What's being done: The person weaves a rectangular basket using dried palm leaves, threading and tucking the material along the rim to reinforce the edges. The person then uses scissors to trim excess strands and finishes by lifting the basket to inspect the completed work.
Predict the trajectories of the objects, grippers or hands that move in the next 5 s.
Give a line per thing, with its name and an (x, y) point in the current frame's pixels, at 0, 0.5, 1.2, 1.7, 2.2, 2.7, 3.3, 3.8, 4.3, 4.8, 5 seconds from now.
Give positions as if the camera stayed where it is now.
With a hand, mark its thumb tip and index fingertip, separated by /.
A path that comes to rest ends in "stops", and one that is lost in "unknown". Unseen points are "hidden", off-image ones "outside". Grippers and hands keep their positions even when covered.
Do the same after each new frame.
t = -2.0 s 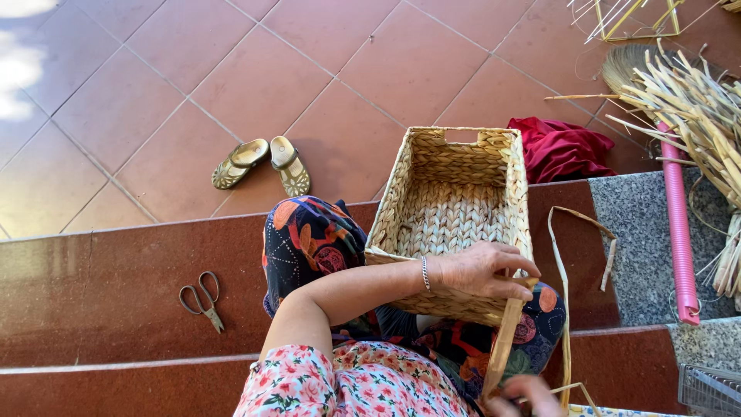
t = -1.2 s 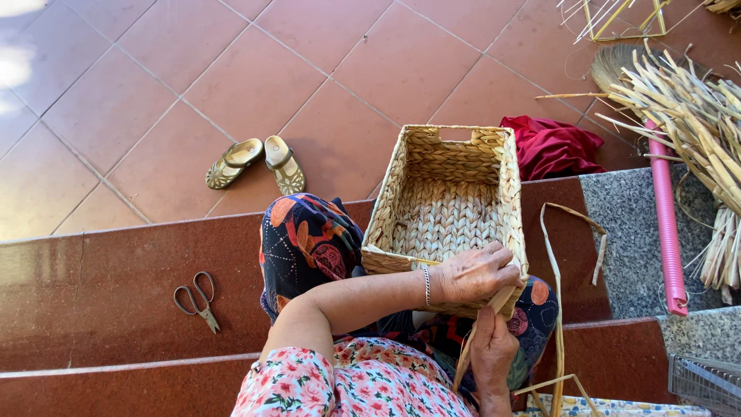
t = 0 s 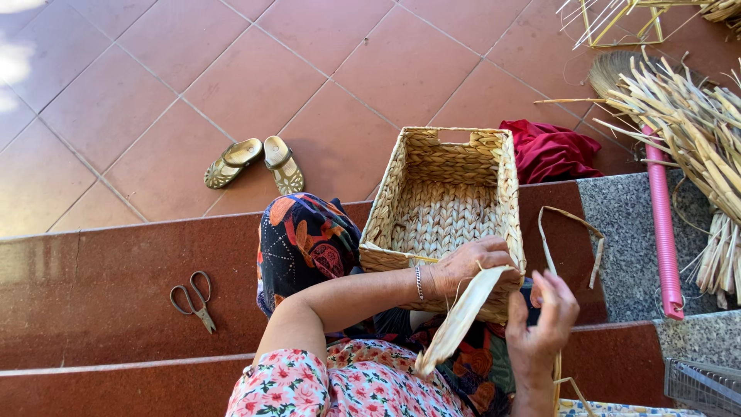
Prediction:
flat dried palm leaf strip: (461, 317) (476, 192) (480, 212) (468, 227) (467, 238) (472, 251) (476, 253) (494, 255) (490, 254) (463, 316) (463, 339)
left hand: (499, 292)/(516, 276) (498, 245)/(499, 234) (477, 239)/(489, 214) (456, 219)/(454, 233) (468, 273)/(473, 266) (473, 294)/(483, 274) (483, 294)/(501, 267) (480, 293)/(486, 289) (484, 270)/(480, 283) (475, 289)/(480, 283) (471, 293)/(475, 285)
right hand: (519, 295)/(538, 285) (509, 273)/(516, 266) (502, 274)/(511, 270) (478, 304)/(518, 283) (470, 300)/(508, 288) (475, 302)/(513, 292) (476, 303)/(494, 304) (477, 302)/(496, 304) (476, 298)/(489, 302) (456, 361)/(455, 367) (453, 391)/(450, 390)

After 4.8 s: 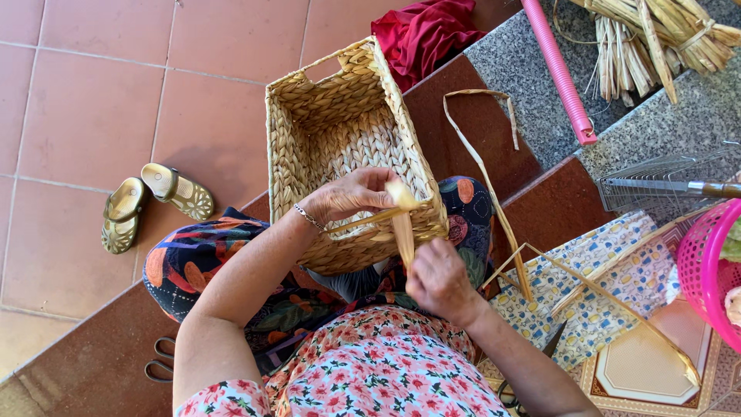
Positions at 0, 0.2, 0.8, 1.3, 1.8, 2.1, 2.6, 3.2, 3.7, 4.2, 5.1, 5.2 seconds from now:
rectangular woven basket: (352, 156) (353, 157) (351, 154) (358, 144) (350, 139) (355, 140) (349, 153) (350, 149) (350, 155) stops
flat dried palm leaf strip: (403, 229) (414, 248) (418, 230) (425, 215) (452, 198) (434, 197) (373, 122) (414, 252) (416, 262) (364, 134) (390, 155) (391, 159)
left hand: (396, 201)/(402, 191) (396, 206)/(399, 196) (391, 190)/(401, 175) (424, 166)/(417, 152) (423, 165)/(429, 139) (427, 174)/(434, 147) (418, 146)/(422, 151) (415, 218)/(426, 198) (413, 234)/(427, 209) (377, 147)/(357, 128) (387, 158)/(395, 163) (401, 182)/(405, 172)
right hand: (418, 269)/(419, 275) (431, 293)/(428, 294) (415, 223)/(416, 221) (424, 201)/(425, 208) (464, 197)/(454, 209) (460, 177)/(451, 184) (430, 169)/(438, 155) (439, 179)/(438, 159) (429, 189)/(429, 164) (421, 191)/(427, 172) (417, 202)/(442, 164) (418, 201)/(448, 163)

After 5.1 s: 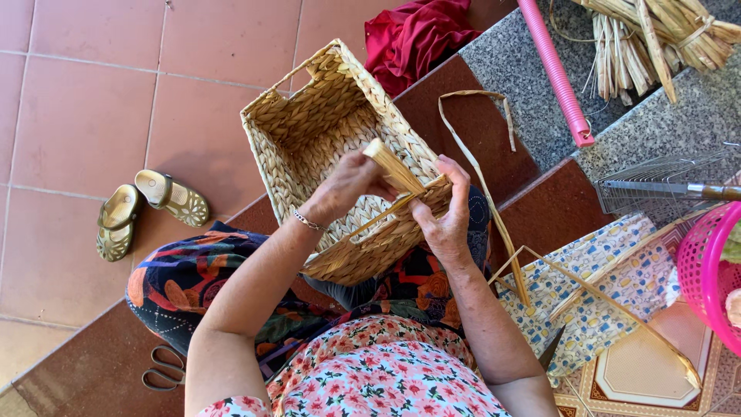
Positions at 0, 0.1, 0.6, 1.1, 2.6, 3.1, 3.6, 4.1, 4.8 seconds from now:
flat dried palm leaf strip: (386, 158) (386, 161) (400, 160) (398, 162) (406, 237) (401, 249) (400, 241) (350, 176) (354, 175)
left hand: (382, 161)/(391, 165) (397, 185)/(401, 174) (412, 194)/(420, 171) (406, 196)/(413, 183) (393, 205)/(400, 185) (413, 191)/(412, 184) (405, 215)/(400, 184) (377, 179)/(373, 167) (381, 207)/(390, 170)
right hand: (414, 204)/(438, 166) (414, 204)/(444, 165) (407, 203)/(424, 197) (407, 206)/(420, 196) (409, 285)/(423, 278) (395, 249)/(395, 252) (390, 260)/(410, 272) (405, 205)/(429, 159) (393, 208)/(428, 164)

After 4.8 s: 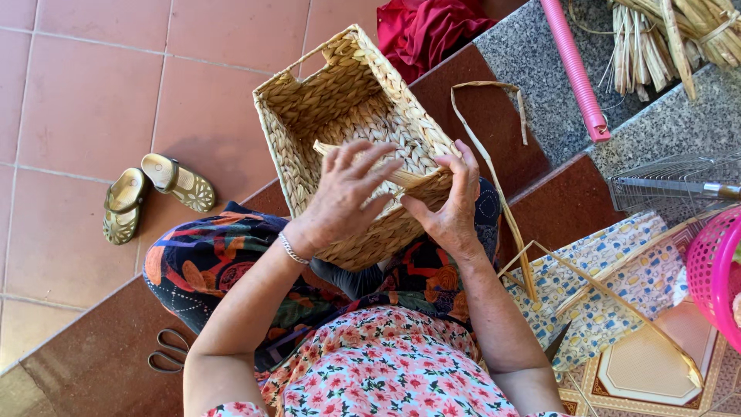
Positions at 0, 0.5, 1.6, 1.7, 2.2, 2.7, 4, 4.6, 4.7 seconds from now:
flat dried palm leaf strip: (365, 166) (390, 213) (450, 198) (442, 197) (428, 199) (445, 180) (414, 152) (402, 154) (399, 165)
left hand: (390, 199)/(401, 161) (407, 191)/(406, 185) (427, 171)/(426, 147) (428, 173)/(431, 152) (414, 182)/(431, 134) (433, 163)/(431, 138) (413, 160)/(408, 123) (403, 157)/(393, 152) (395, 162)/(385, 165)
right hand: (402, 200)/(439, 157) (411, 224)/(417, 224) (462, 215)/(461, 203) (447, 219)/(448, 205) (426, 218)/(430, 229) (449, 195)/(449, 212) (415, 141)/(416, 133) (406, 152)/(408, 146) (405, 155)/(408, 149)

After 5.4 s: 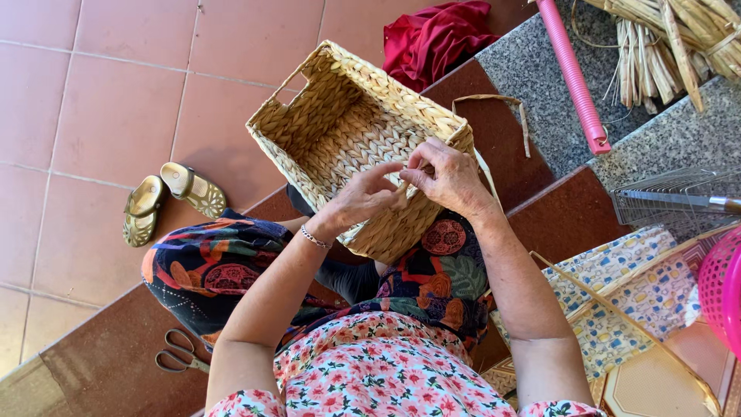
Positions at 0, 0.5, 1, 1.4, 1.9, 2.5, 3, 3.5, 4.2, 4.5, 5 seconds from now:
flat dried palm leaf strip: (401, 185) (400, 191) (395, 197) (401, 199) (398, 211) (390, 220) (385, 212) (387, 208) (389, 208) (387, 209) (383, 209)
left hand: (395, 194)/(408, 173) (393, 200)/(387, 196) (390, 197)/(379, 191) (398, 203)/(405, 183) (406, 198)/(393, 196) (393, 185)/(398, 204) (376, 209)/(380, 205) (377, 215)/(384, 207) (379, 214)/(385, 208) (374, 209)/(377, 207) (370, 211)/(370, 214)
right hand: (400, 176)/(415, 169) (403, 173)/(417, 168) (406, 177)/(418, 172) (412, 173)/(418, 166) (397, 221)/(401, 226) (397, 225)/(393, 210) (389, 217)/(390, 208) (387, 216)/(409, 192) (391, 216)/(405, 204) (402, 214)/(413, 199) (393, 214)/(398, 186)

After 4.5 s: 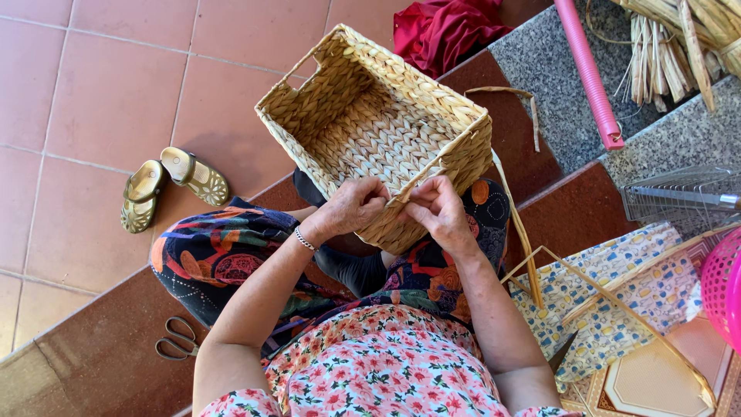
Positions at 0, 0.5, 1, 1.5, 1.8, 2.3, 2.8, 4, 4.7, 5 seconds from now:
rectangular woven basket: (375, 137) (373, 137) (372, 137) (372, 138) (372, 142) (350, 135) (342, 138) (343, 136) (357, 169) (359, 173)
left hand: (380, 200)/(383, 199) (376, 202)/(375, 205) (373, 209)/(377, 205) (385, 215)/(381, 207) (376, 195)/(368, 196) (308, 155)/(315, 152) (333, 197)/(324, 197) (325, 233)/(302, 199) (338, 252)/(347, 241) (348, 264)/(348, 253)
right hand: (409, 206)/(421, 191) (400, 206)/(405, 178) (391, 208)/(395, 198) (391, 205)/(388, 203) (426, 197)/(425, 188) (412, 185)/(446, 148) (424, 196)/(433, 170) (433, 179)/(424, 155) (508, 215)/(508, 208) (596, 290)/(594, 283)

